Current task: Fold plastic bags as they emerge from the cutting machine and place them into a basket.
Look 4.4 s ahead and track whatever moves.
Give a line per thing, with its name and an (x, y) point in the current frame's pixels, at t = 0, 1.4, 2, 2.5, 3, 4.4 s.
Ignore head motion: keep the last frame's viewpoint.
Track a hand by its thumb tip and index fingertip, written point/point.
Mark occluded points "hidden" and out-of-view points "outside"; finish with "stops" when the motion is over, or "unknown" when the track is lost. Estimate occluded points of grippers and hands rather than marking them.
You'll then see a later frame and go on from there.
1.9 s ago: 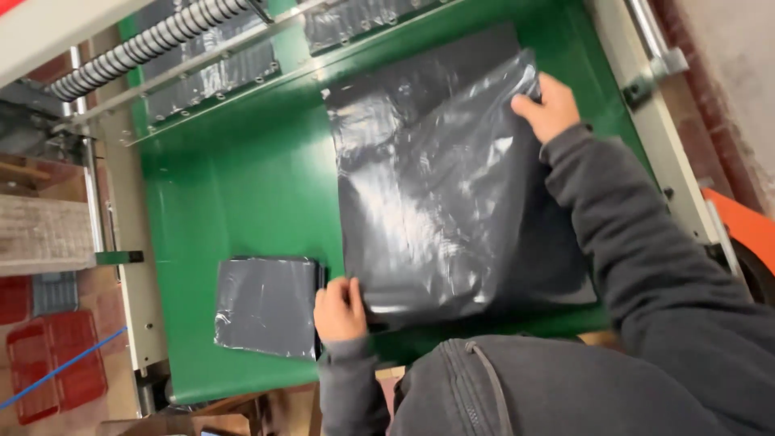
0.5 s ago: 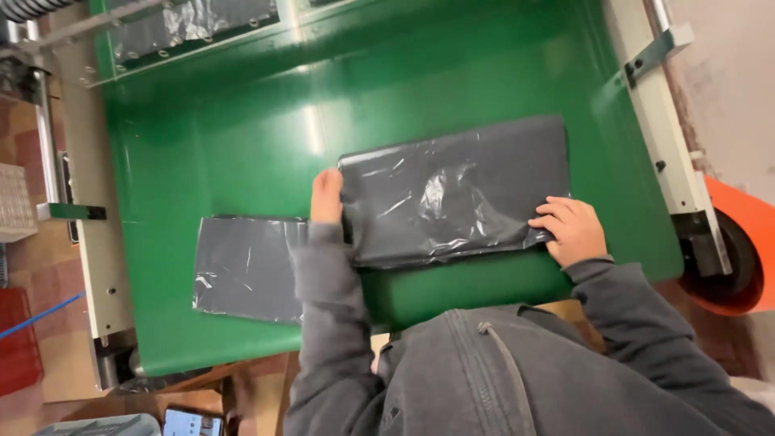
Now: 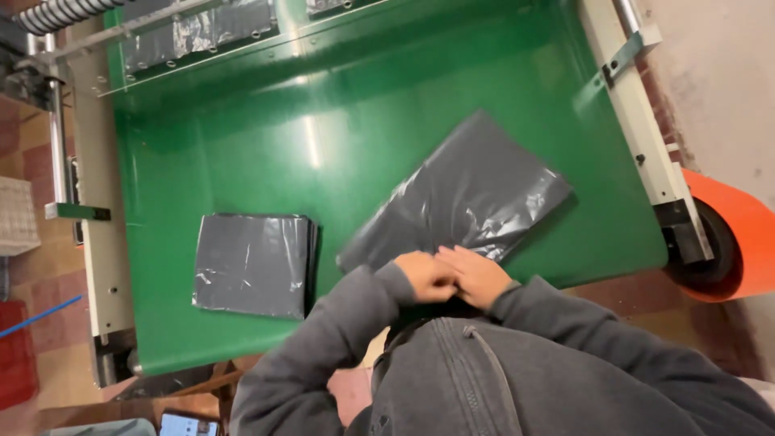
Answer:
black plastic bag: (466, 200) (267, 284) (208, 410) outside outside outside
left hand: (456, 282)/(447, 278) (246, 262)/(231, 269) (206, 387)/(201, 374) outside outside outside
right hand: (453, 285)/(442, 264) (350, 259)/(360, 245) (294, 312)/(280, 288) outside outside outside

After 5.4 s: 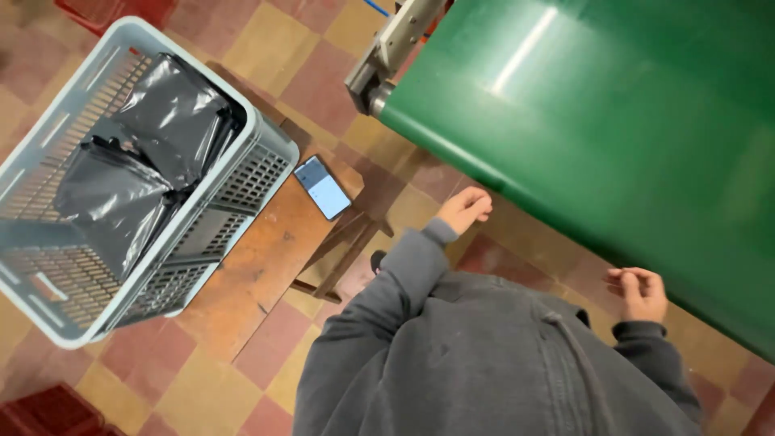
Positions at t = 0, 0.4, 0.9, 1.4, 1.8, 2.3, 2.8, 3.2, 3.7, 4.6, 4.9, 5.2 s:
black plastic bag: hidden hidden outside (597, 43) (601, 53) outside outside outside outside outside outside outside
black plastic bag: hidden hidden outside (774, 211) outside outside stops
left hand: (488, 199)/(489, 202) (524, 177)/(517, 185) (491, 170)/(487, 177) (461, 148)/(460, 165) (409, 137)/(409, 126) outside (465, 4)/(448, 17) outside (651, 8)/outside outside (549, 10)/outside (481, 52)/(480, 40)
right hand: (629, 272)/(628, 273) (700, 300)/(694, 301) (678, 316)/(668, 307) (653, 314)/(657, 310) outside (703, 29)/(702, 44) (653, 97)/(661, 113) (732, 6)/(760, 6) outside outside outside (511, 69)/(550, 9)

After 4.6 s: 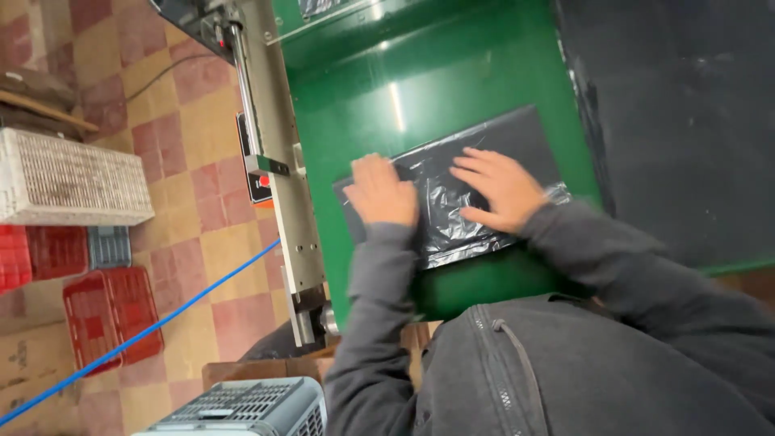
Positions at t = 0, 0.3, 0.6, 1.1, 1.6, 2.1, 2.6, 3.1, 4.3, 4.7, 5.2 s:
black plastic bag: (446, 191) (445, 194) (456, 198) (483, 220) (487, 225) (490, 215) (464, 227) stops
black plastic bag: (678, 127) (678, 127) (678, 127) (678, 127) (678, 127) (678, 127) (692, 103) (739, 99) (701, 29) (772, 47) outside
left hand: (398, 186)/(380, 161) (426, 227)/(391, 192) (415, 283)/(406, 277) (470, 325)/(433, 308) (474, 329)/(456, 326) (424, 226)/(412, 231) (568, 224)/(547, 224) (587, 243)/(567, 237) (704, 36)/(693, 30) (527, 71)/(570, 78) (668, 192)/(664, 179)
right hand: (459, 215)/(455, 176) (464, 159)/(476, 116) (444, 273)/(427, 227) (472, 303)/(444, 278) (483, 312)/(461, 287) (529, 237)/(525, 241) outside outside outside outside (771, 176)/(763, 131)

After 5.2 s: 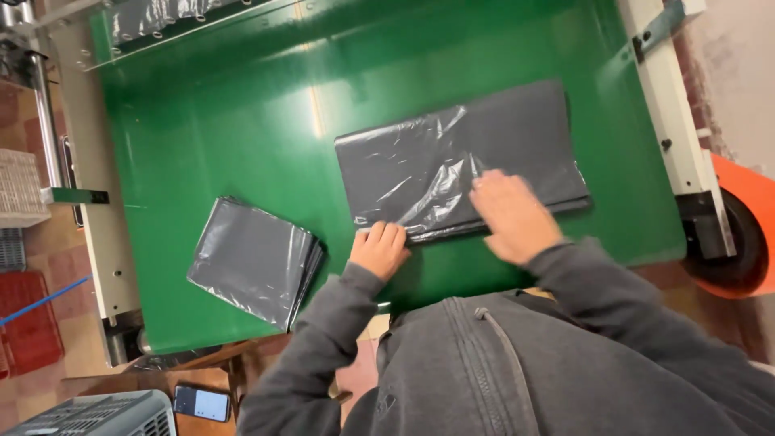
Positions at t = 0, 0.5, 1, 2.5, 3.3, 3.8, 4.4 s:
black plastic bag: (460, 163) (508, 189) (550, 186) (191, 377) outside outside outside
left hand: (403, 244)/(399, 231) (442, 188)/(443, 168) (487, 172)/(472, 167) (117, 405)/(112, 391) outside outside outside
right hand: (488, 234)/(475, 194) (542, 239)/(536, 244) (579, 212)/(585, 225) (264, 319)/(266, 302) outside outside outside

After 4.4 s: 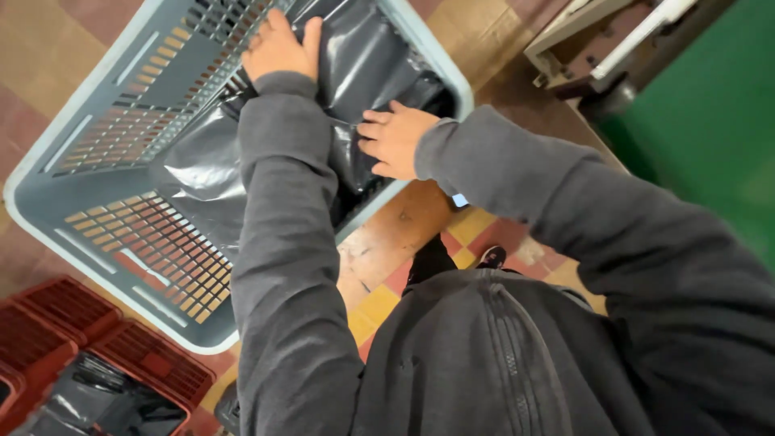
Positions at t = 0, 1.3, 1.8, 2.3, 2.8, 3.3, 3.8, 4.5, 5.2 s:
black plastic bag: (369, 75) (623, 147) hidden hidden hidden hidden hidden hidden hidden
left hand: (318, 20)/(273, 16) (710, 248)/(714, 221) outside outside outside outside outside outside outside
right hand: (375, 168)/(362, 145) outside outside outside outside outside outside outside outside

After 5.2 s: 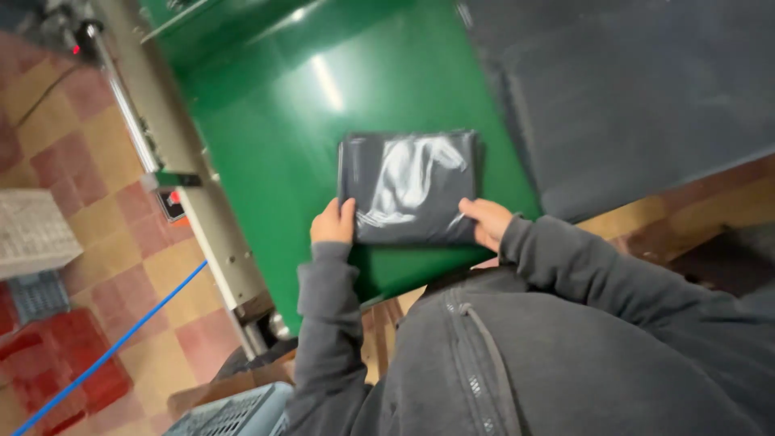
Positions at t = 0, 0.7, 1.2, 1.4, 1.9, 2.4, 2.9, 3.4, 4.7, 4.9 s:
black plastic bag: (408, 188) (366, 221) (366, 221) (366, 221) (366, 221) (366, 221) (366, 221) (366, 221) hidden hidden
black plastic bag: (630, 97) (584, 50) outside outside outside (569, 23) (584, 40) (622, 68) (462, 203) (457, 208)
left hand: (352, 204)/(344, 212) (515, 102)/(494, 49) (421, 31)/(418, 37) (444, 39)/(420, 44) outside (407, 25)/(442, 33) (548, 135)/(540, 131) (553, 41)/(559, 92) (405, 215)/(384, 224) (407, 213)/(376, 209)
right hand: (462, 207)/(464, 206) (672, 37)/outside outside outside outside (675, 19)/(658, 14) (590, 134)/(573, 84) (657, 127)/(653, 133) (503, 208)/(503, 191) (503, 197)/(511, 179)

